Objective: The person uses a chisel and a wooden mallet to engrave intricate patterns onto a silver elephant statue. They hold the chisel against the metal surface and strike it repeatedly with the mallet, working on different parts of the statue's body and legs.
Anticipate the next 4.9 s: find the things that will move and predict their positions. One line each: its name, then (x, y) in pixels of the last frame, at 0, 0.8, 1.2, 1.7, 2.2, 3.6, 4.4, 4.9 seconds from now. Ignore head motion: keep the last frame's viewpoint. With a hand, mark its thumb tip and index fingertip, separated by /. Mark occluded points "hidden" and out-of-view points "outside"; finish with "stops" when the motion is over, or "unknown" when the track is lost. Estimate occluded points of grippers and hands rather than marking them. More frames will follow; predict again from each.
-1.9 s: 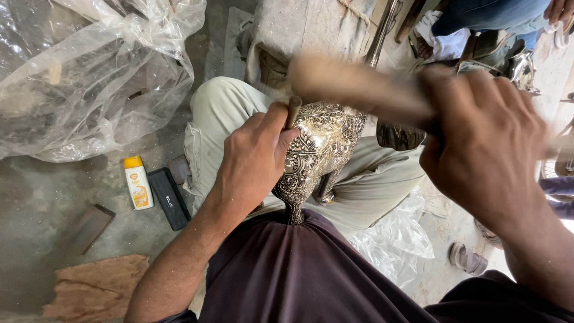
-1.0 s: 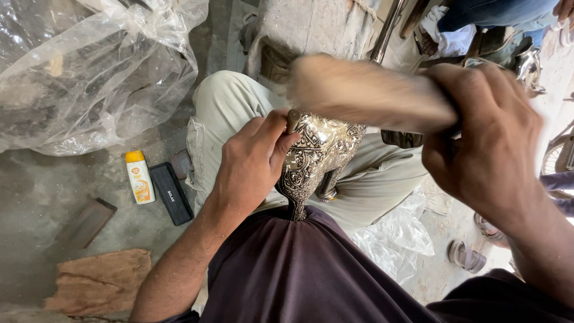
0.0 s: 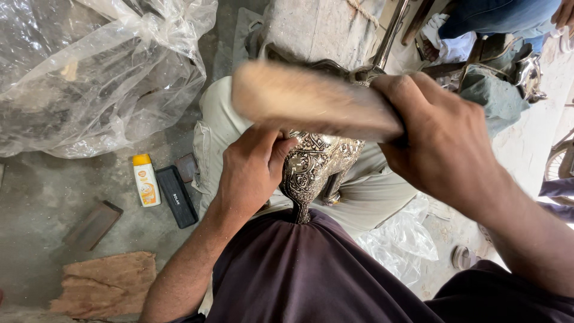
wooden mallet stick: (363, 109) (330, 103) (336, 118) (332, 111) (351, 125) (357, 105) (325, 92) (354, 94)
small metal chisel: (283, 135) (280, 136) (279, 143) (278, 140) hidden (268, 142) stops
left hand: (295, 140)/(283, 134) (291, 143)/(279, 138) (288, 146)/(278, 133) (284, 148)/(276, 143) (283, 153)/(278, 147) (282, 155)/(271, 149) (279, 155)/(265, 151) (279, 158)/(272, 149)
right hand: (381, 119)/(382, 85) (365, 110)/(350, 80) (372, 131)/(354, 95) (370, 114)/(355, 84) (363, 112)/(347, 84) (350, 101)/(339, 78) (350, 94)/(333, 81) (361, 92)/(336, 73)

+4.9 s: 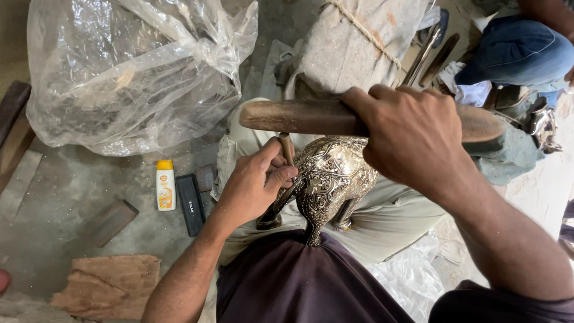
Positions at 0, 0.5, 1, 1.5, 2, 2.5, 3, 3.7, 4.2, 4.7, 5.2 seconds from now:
wooden mallet stick: (370, 120) (341, 109) (378, 124) (366, 111) (335, 107) (371, 117) (341, 119) (333, 117) (338, 128) (310, 136) (276, 143)
small metal chisel: (288, 153) (282, 152) (282, 154) (280, 155) (279, 156) (278, 164) (278, 172) (273, 171) (274, 178) (275, 184) (272, 185)
left hand: (297, 169)/(291, 161) (295, 166)/(286, 159) (294, 166)/(284, 157) (291, 168)/(282, 159) (290, 170)/(283, 164) (287, 175)/(283, 167) (287, 181)/(281, 175) (283, 183)/(276, 176) (280, 187)/(277, 180) (282, 191)/(281, 186) (280, 192)/(280, 189)
right hand: (377, 119)/(356, 101) (369, 120)/(355, 99) (379, 117)/(369, 110) (362, 105)/(349, 92) (356, 110)/(344, 91) (368, 119)/(360, 93) (360, 118)/(338, 94) (356, 128)/(342, 97) (349, 131)/(337, 111) (314, 124)/(297, 115) (294, 136)/(275, 124)

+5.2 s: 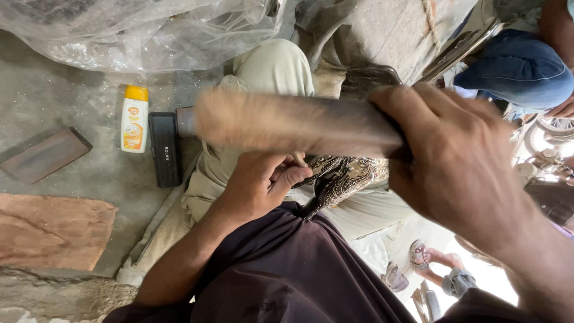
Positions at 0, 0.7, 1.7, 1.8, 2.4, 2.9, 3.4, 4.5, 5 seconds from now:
wooden mallet stick: (363, 127) (337, 126) (356, 136) (363, 132) (375, 132) (349, 125) (324, 124) (334, 136) (334, 133)
small metal chisel: (300, 161) (295, 164) (289, 166) (293, 170) (292, 166) (292, 169) (289, 172) (293, 175) (294, 177)
left hand: (310, 175)/(307, 168) (305, 179)/(299, 173) (299, 179)/(298, 173) (297, 176)/(298, 168) (298, 180)/(297, 175) (297, 183)/(296, 177) (294, 187)/(295, 173) (297, 187)/(293, 180) (297, 188)/(297, 177)
right hand: (392, 130)/(382, 106) (370, 129)/(360, 98) (382, 130)/(371, 121) (376, 117)/(360, 113) (364, 124)/(358, 108) (352, 118)/(337, 97) (350, 115)/(335, 108) (337, 126)/(327, 107) (352, 129)/(334, 112)

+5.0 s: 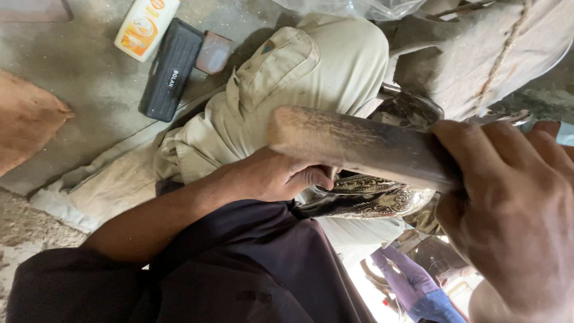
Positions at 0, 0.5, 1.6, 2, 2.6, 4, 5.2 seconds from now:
wooden mallet stick: (426, 158) (425, 158) (436, 141) (497, 103) (573, 232) (408, 264) (396, 262)
small metal chisel: (333, 173) (331, 172) (328, 162) (329, 157) (302, 117) (388, 116) (408, 125)
left hand: (331, 186)/(336, 174) (325, 180)/(342, 167) (328, 179)/(332, 170) (325, 173)/(330, 167) (309, 127)/(310, 113) (382, 148)/(387, 120) (398, 155)/(407, 126)
right hand: (448, 164)/(449, 137) (449, 159)/(450, 133) (456, 161)/(454, 129) (449, 159)/(442, 127) (497, 220)/(544, 199) (392, 249)/(395, 250) (380, 247)/(381, 245)

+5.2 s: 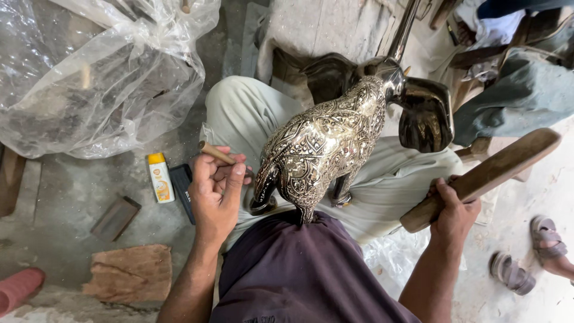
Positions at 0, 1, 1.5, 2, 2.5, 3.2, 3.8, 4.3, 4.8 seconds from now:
wooden mallet stick: (482, 179) hidden hidden hidden hidden hidden hidden (379, 240) (494, 172)
small metal chisel: (221, 155) (235, 167) (252, 180) (217, 175) (134, 58) outside (301, 6) (418, 109) (436, 130)
engraved silver elephant statue: (336, 137) (336, 137) (336, 137) (323, 134) (323, 115) (337, 76) (348, 81) stops
left hand: (240, 167)/(228, 152) (237, 175)/(243, 171) (258, 185)/(255, 181) (240, 176)/(236, 179) (162, 59)/(155, 52) outside (316, 27)/(306, 25) (424, 135)/(415, 111) (429, 150)/(434, 126)
right hand: (441, 182)/(447, 178) (414, 215)/(414, 214) (449, 82)/(431, 83) (422, 113)/(402, 62) (463, 158)/(491, 98) (368, 172)/(391, 154) (366, 219)/(374, 215) (388, 229)/(387, 234) (457, 206)/(478, 188)

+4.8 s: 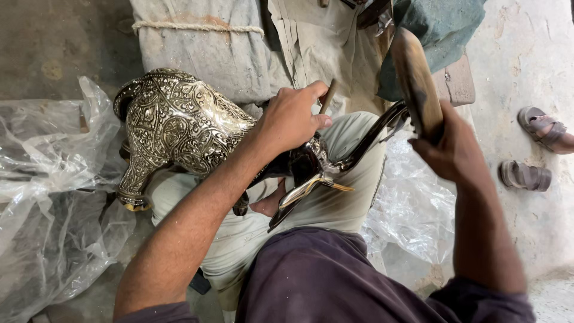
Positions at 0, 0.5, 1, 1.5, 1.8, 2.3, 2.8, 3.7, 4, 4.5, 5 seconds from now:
wooden mallet stick: (420, 94) (415, 91) (412, 97) (403, 85) (407, 71) (398, 73) (407, 96) (393, 78) (399, 74) (390, 79) (383, 80)
small metal chisel: (326, 100) (323, 103) (322, 102) (318, 102) (318, 102) (315, 103) (313, 106) (311, 104) (309, 101) (308, 105) (309, 108)
left hand: (331, 121)/(325, 97) (328, 126)/(322, 101) (326, 123)/(318, 105) (323, 123)/(315, 104) (322, 124)/(315, 105) (321, 124)/(314, 107) (318, 127)/(309, 104) (316, 128)/(307, 101) (315, 126)/(306, 102) (315, 126)/(306, 104) (316, 128)/(303, 111)
right hand: (408, 146)/(418, 116) (428, 108)/(416, 81) (427, 115)/(415, 93) (424, 111)/(411, 81) (407, 111)/(412, 81) (406, 109)/(405, 79) (422, 108)/(405, 92) (415, 108)/(408, 77) (420, 107)/(407, 75) (399, 122)/(398, 91) (382, 121)/(388, 88)

